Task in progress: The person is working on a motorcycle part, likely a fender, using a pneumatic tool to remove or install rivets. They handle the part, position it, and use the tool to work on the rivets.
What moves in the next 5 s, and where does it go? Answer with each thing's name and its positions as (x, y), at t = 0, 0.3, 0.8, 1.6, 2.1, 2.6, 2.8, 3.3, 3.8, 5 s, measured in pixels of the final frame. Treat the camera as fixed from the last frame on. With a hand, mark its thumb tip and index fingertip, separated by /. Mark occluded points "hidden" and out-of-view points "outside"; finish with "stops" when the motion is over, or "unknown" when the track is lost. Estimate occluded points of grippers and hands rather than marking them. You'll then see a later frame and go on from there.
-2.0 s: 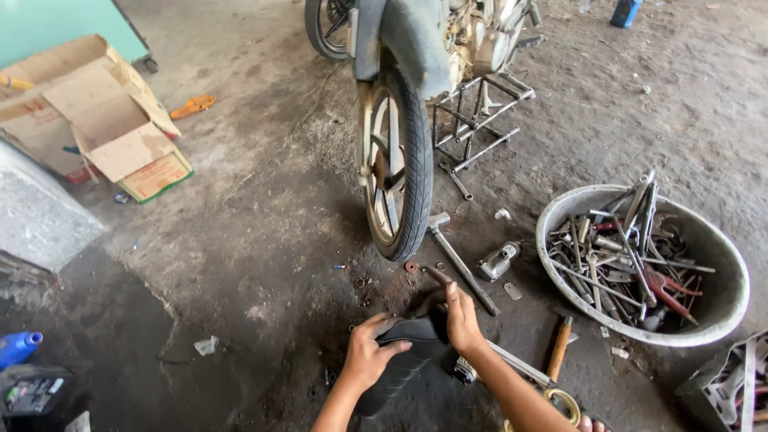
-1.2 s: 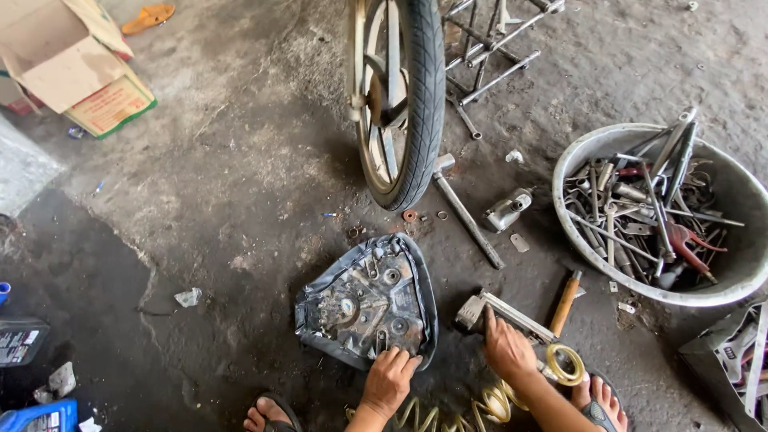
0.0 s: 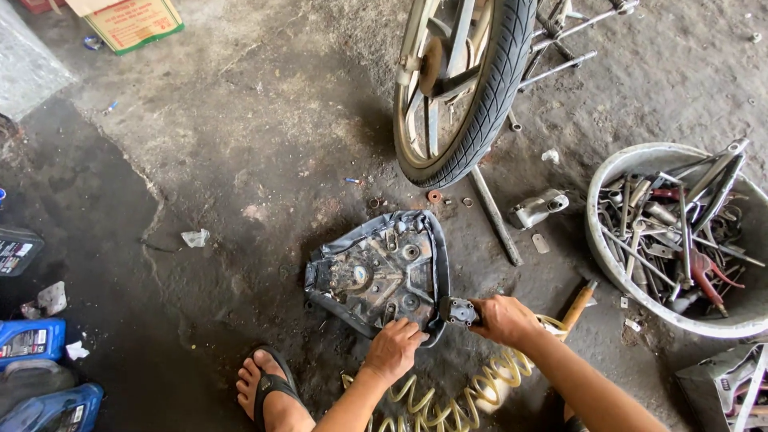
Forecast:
pneumatic staple gun with coiled hose: (470, 313) (466, 318) (466, 315) (466, 319) (464, 311) (450, 321) (451, 321) (455, 318) (437, 319) (445, 323)
right hand: (473, 331)/(471, 303) (472, 328)/(477, 318) (472, 324)/(475, 315) (474, 334)/(470, 323) (465, 329)/(469, 327) (461, 334)/(463, 335) (460, 335)/(465, 336) (455, 338)/(461, 339) (446, 339)/(454, 341) (442, 344)/(446, 347)

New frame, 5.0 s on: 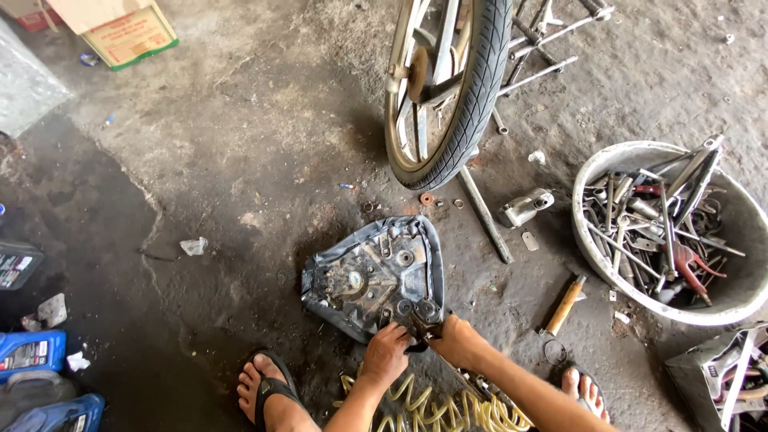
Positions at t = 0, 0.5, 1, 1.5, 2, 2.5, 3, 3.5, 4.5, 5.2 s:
pneumatic staple gun with coiled hose: (437, 322) (460, 301) (444, 307) (438, 307) (469, 310) (486, 311) (451, 312) (449, 313) (469, 316) (474, 305)
left hand: (399, 339)/(415, 336) (408, 333)/(415, 326) (413, 323)/(416, 319) (413, 318)/(401, 304) (406, 331)/(405, 308) (399, 336)/(408, 324) (394, 339)/(399, 330) (393, 338)/(398, 328) (391, 344)/(397, 333) (408, 327)/(418, 310)
right hand: (435, 342)/(440, 345) (454, 315)/(458, 312) (436, 326)/(438, 328) (433, 324)/(434, 328) (459, 320)/(461, 320) (490, 322)/(493, 315) (446, 325)/(448, 323) (443, 330)/(443, 331) (461, 325)/(455, 315) (468, 318)/(465, 308)

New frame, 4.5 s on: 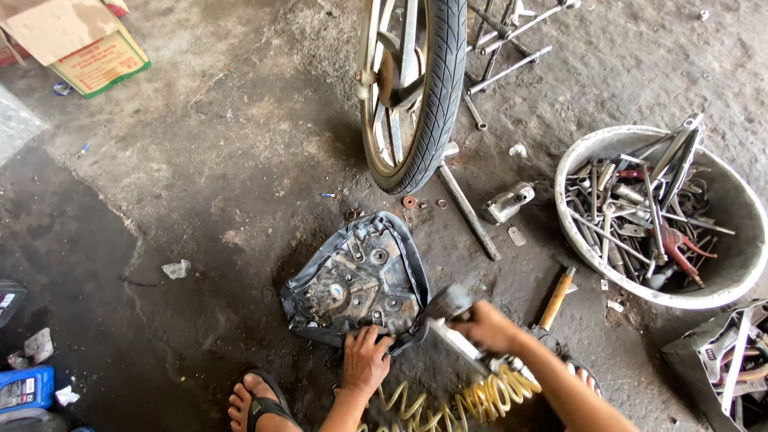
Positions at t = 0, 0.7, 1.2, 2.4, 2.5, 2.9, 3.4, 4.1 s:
pneumatic staple gun with coiled hose: (458, 318) (464, 306) (442, 303) (449, 296) (447, 298) (428, 314) (418, 315) (439, 307)
left hand: (383, 350)/(389, 338) (400, 332)/(409, 314) (402, 334)/(403, 322) (394, 331)/(404, 309) (395, 330)/(403, 311) (397, 327)/(396, 320) (397, 331)/(394, 318) (407, 326)/(404, 306)
right hand: (450, 327)/(445, 317) (458, 320)/(455, 310) (440, 320)/(440, 315) (443, 311)/(449, 312) (444, 314)/(448, 308) (432, 330)/(432, 325) (423, 330)/(429, 331) (439, 324)/(442, 317)

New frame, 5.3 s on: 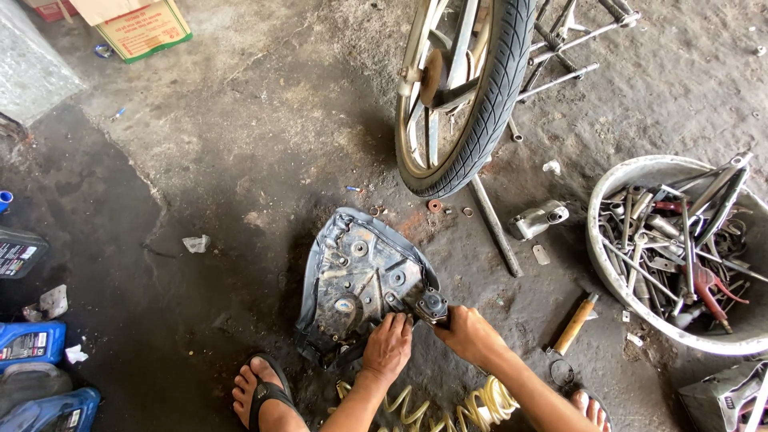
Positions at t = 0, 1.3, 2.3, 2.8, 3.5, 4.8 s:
black motorcycle seat: (362, 287) (371, 296) (375, 294) (373, 296) (374, 297) (375, 277)
pneumatic staple gun with coiled hose: (439, 312) (452, 321) (428, 332) (439, 331) (429, 339) (544, 366)
left hand: (403, 329)/(405, 315) (385, 347)/(388, 342) (387, 348)/(390, 340) (381, 351)/(389, 335) (378, 355)/(384, 317) (384, 331)/(377, 325)
right hand: (441, 331)/(444, 328) (449, 339)/(455, 335) (428, 351)/(435, 355) (434, 347)/(443, 346) (424, 360)/(428, 356) (407, 348)/(417, 309)

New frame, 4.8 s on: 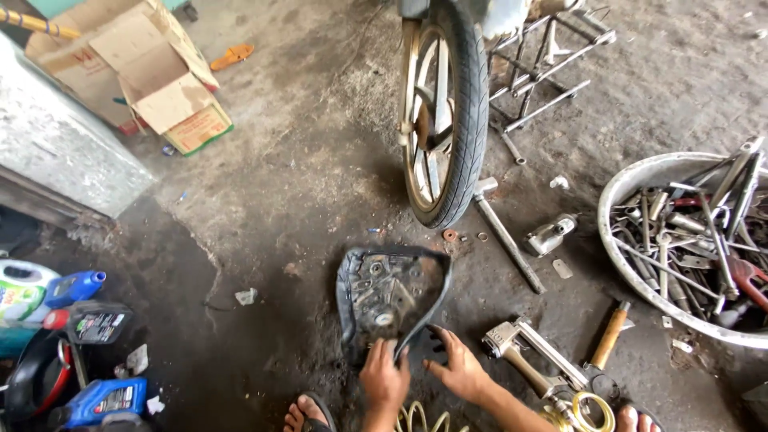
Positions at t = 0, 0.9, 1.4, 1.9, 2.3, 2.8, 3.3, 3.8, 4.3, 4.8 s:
black motorcycle seat: (390, 300) (438, 326) (450, 334) (450, 338) (453, 337) (455, 342) (446, 338) (449, 335) (448, 339) (440, 345)
left hand: (404, 350)/(396, 344) (399, 284)/(391, 307) (430, 307)/(418, 313) (432, 292)/(428, 291) (429, 301)/(423, 300) (428, 296)/(422, 293) (410, 293)/(412, 289) (420, 295)/(414, 295) (418, 291)/(414, 290) (424, 287)/(420, 273)
right hand: (427, 364)/(434, 327) (458, 292)/(446, 260) (445, 297)/(432, 270) (451, 288)/(445, 265) (461, 290)/(447, 268) (451, 287)/(449, 280) (432, 280)/(434, 289) (433, 277)/(437, 287) (441, 280)/(443, 280) (451, 275)/(453, 273)

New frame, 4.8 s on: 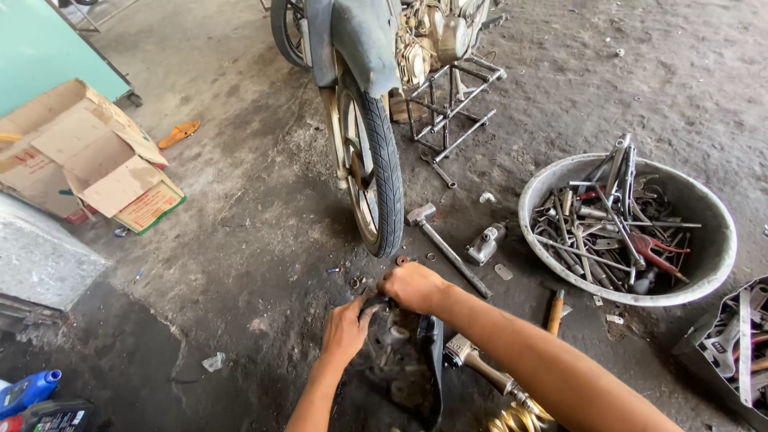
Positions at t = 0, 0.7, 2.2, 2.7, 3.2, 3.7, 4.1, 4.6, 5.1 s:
black motorcycle seat: (394, 360) (380, 384) (372, 392) stops
pneumatic staple gun with coiled hose: (478, 364) (478, 364) (393, 301) (380, 309) (379, 316) (377, 317) (370, 319) (396, 314) (398, 310)
left hand: (371, 309)/(367, 298) (390, 344)/(395, 329) stops
right hand: (393, 293)/(395, 291) (420, 345)/(423, 337) (435, 319)/(439, 318) (430, 319)/(432, 322) (432, 325)/(435, 326) (432, 324)/(436, 325) (430, 326)/(431, 329) (452, 321)/(454, 321) (448, 319)/(452, 320)

